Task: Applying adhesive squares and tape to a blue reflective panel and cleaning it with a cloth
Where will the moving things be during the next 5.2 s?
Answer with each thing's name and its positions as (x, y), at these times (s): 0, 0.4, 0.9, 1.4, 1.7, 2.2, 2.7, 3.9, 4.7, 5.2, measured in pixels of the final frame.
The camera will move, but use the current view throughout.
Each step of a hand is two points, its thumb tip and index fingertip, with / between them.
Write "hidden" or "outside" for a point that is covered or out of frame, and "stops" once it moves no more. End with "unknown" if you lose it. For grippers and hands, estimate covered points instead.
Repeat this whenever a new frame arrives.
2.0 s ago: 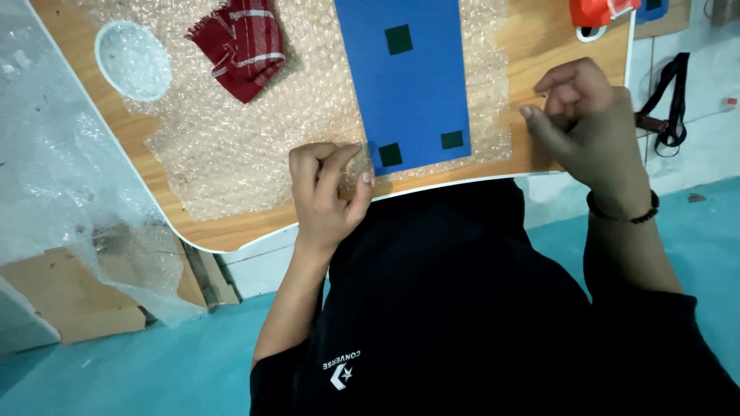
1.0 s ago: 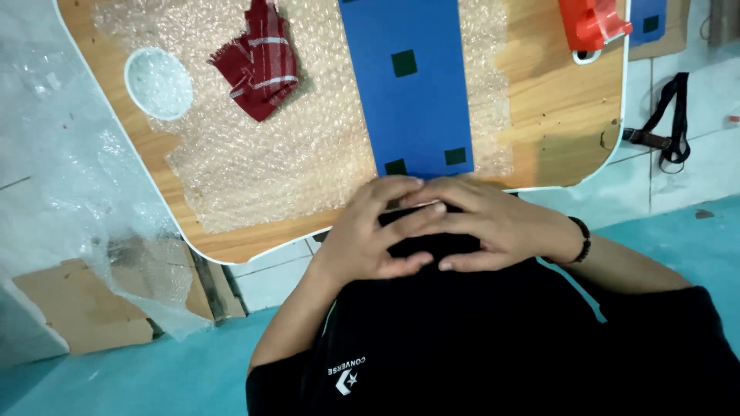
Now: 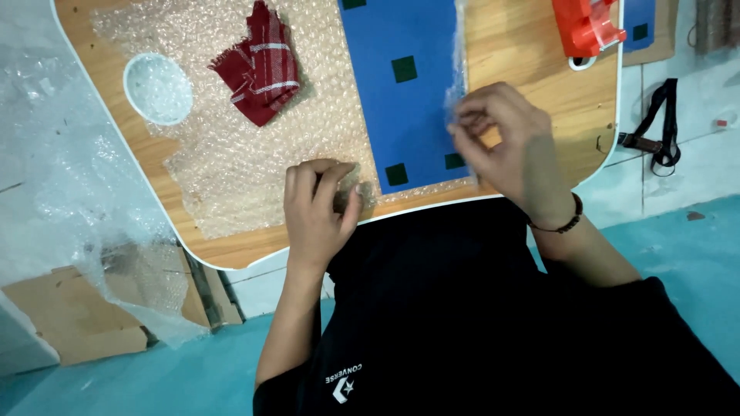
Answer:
bubble wrap sheet: (321, 102) (320, 104) (322, 102) (321, 104) (322, 105) (324, 106) (320, 108) (317, 95) (315, 88) (315, 88)
orange tape dispenser: (585, 23) (585, 23) (585, 23) (585, 23) (585, 23) (585, 23) (585, 23) (552, 25) (547, 21) (541, 21)
left hand: (353, 183)/(350, 167) (353, 183)/(351, 168) (356, 185)/(352, 159) (361, 183)/(354, 160) (361, 183)/(355, 159) (436, 189)/(426, 160) (449, 172)/(448, 137) (463, 166)/(447, 137) (426, 177)/(415, 157) (323, 163)/(323, 152)
right hand: (450, 127)/(458, 118) (451, 130)/(467, 107) (459, 148)/(437, 58) (456, 171)/(428, 66) (448, 176)/(430, 72) (449, 179)/(436, 86) (457, 168)/(459, 99) (536, 73)/(595, 22) (531, 83)/(584, 62) (542, 80)/(590, 34)

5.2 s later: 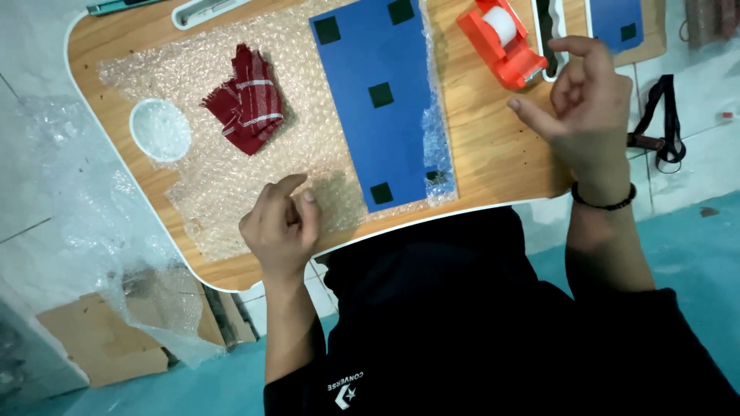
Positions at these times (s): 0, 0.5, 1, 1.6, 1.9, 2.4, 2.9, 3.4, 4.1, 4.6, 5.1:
orange tape dispenser: (503, 42) (516, 78) (523, 81) (526, 76) stops
left hand: (304, 188)/(305, 178) (457, 151)/(459, 97) (500, 80)/(499, 39) (494, 45)/(495, 41) (494, 41)/(497, 39) (491, 56)/(499, 35) (496, 46)/(499, 38) (490, 46)/(501, 37) (495, 54)/(502, 34) (486, 68)/(501, 35) (492, 59)/(502, 35)
right hand: (511, 96)/(551, 50) (534, 110)/(554, 72) (553, 76)/(558, 95) (554, 78)/(548, 98) (573, 88)/(564, 102) (578, 98)/(566, 103) (581, 105)/(569, 104) (584, 103)/(572, 104) (579, 103)/(581, 114) (578, 101)/(574, 104) (577, 99)/(573, 102)

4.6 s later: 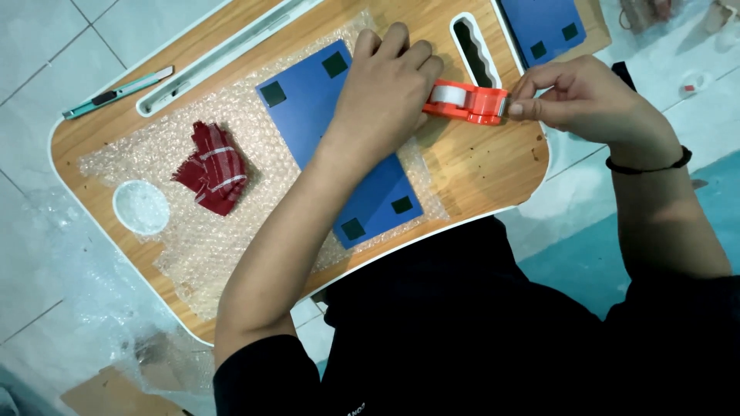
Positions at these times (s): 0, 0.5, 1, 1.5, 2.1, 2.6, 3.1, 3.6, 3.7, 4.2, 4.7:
piece of clear tape: hidden hidden hidden hidden hidden hidden hidden (541, 56) (545, 21) (486, 1) (510, 7)
right hand: (513, 112)/(512, 115) (513, 110)/(512, 112) (516, 115)/(508, 116) (518, 115)/(515, 118) (515, 116)/(522, 123) (503, 119)/(509, 120) (495, 119)/(507, 125) (528, 95)/(535, 60) (517, 79)/(533, 27) (472, 93)/(475, 11) (498, 109)/(497, 18)

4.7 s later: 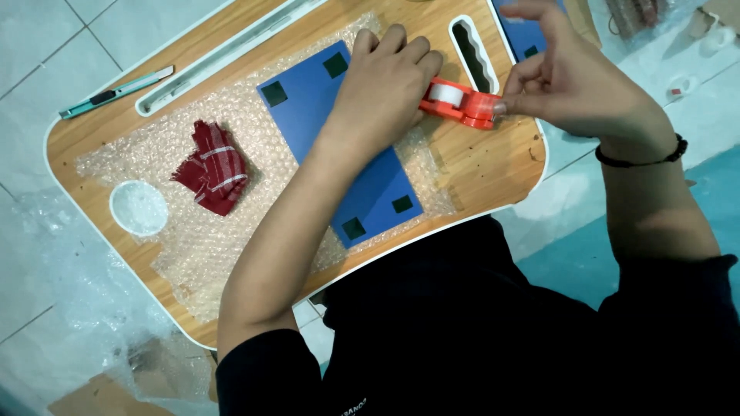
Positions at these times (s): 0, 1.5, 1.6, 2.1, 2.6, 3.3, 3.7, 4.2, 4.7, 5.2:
orange tape dispenser: (457, 102) (464, 94) (466, 82) (475, 43) (478, 50) stops
piece of clear tape: (509, 10) (557, 33) (555, 27) hidden hidden hidden (466, 78) (374, 121) (338, 83) (412, 39)
piece of clear tape: hidden (515, 56) (519, 47) hidden hidden hidden (438, 92) (367, 116) (341, 105) (354, 96)
left hand: (420, 100)/(429, 66) (425, 68)/(431, 59) (429, 79)/(442, 30) (352, 183)/(334, 133) (331, 181)/(310, 147) (329, 200)/(295, 160) (362, 231)/(310, 167) (322, 206)/(296, 159) (305, 180)/(296, 169) (346, 148)/(329, 91)
right hand: (498, 110)/(496, 22) (474, 130)/(557, 28) (472, 111)/(553, 28) (479, 83)/(575, 7) (453, 98)/(478, 54) (479, 102)/(496, 76) (439, 134)/(456, 89) (394, 153)/(362, 131) (376, 179)/(333, 112) (406, 160)/(409, 49)

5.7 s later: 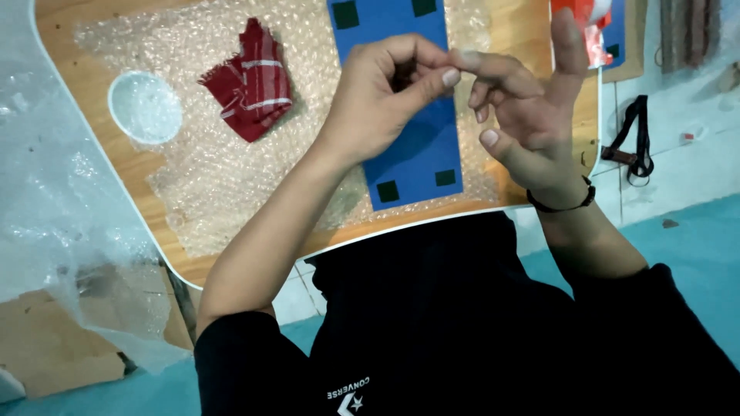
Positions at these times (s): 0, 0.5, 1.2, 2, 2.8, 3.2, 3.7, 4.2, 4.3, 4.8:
piece of clear tape: (564, 18) (519, 8) outside hidden outside outside outside hidden hidden hidden
piece of clear tape: (465, 59) (440, 70) (407, 35) (420, 42) (436, 34) (431, 38) (425, 43) (413, 43) stops
left hand: (458, 74)/(456, 71) (434, 69)/(418, 79) (397, 31)/(386, 52) (414, 40)/(406, 55) (434, 35)/(416, 58) (434, 41)/(418, 62) (426, 47)/(405, 64) (421, 44)/(397, 64) (420, 45)/(397, 64) (416, 48)/(381, 58)
right hand: (485, 132)/(562, 24) (517, 71)/(627, 6) (442, 74)/(453, 1) (422, 95)/(445, 1) (427, 96)/outside (426, 97)/outside (424, 97)/outside (422, 100)/outside stops

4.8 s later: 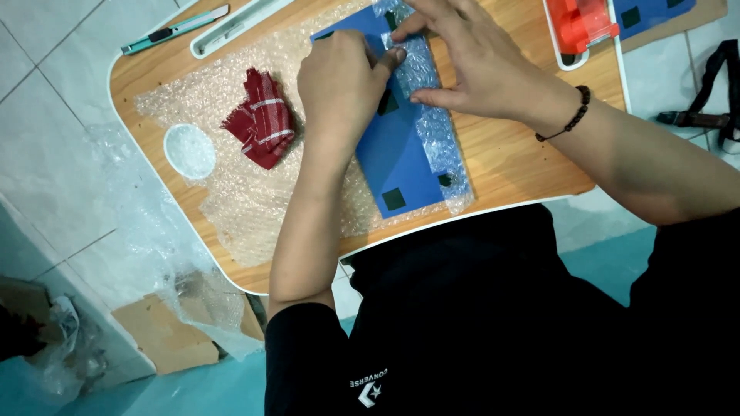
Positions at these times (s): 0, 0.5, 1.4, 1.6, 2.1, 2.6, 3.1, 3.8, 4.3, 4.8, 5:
piece of clear tape: hidden hidden hidden hidden hidden hidden (443, 114) (401, 166) (389, 160) stops
left hand: (400, 53)/(368, 70) (382, 53)/(356, 57) (398, 52)/(356, 58) (395, 48)/(354, 56) (398, 44)/(357, 55) (375, 56)/(373, 72) (434, 136)/(444, 119) (391, 166)/(384, 188) (380, 156)/(374, 175) stops
right hand: (412, 101)/outside (413, 103)/outside (414, 100)/(407, 6) (414, 102)/(411, 19) (414, 102)/(404, 5) (466, 59)/(440, 13) (492, 174)/(436, 107) (465, 150)/(450, 115) (442, 188)/(438, 137) (495, 180)/(494, 139) (462, 175)/(481, 151)

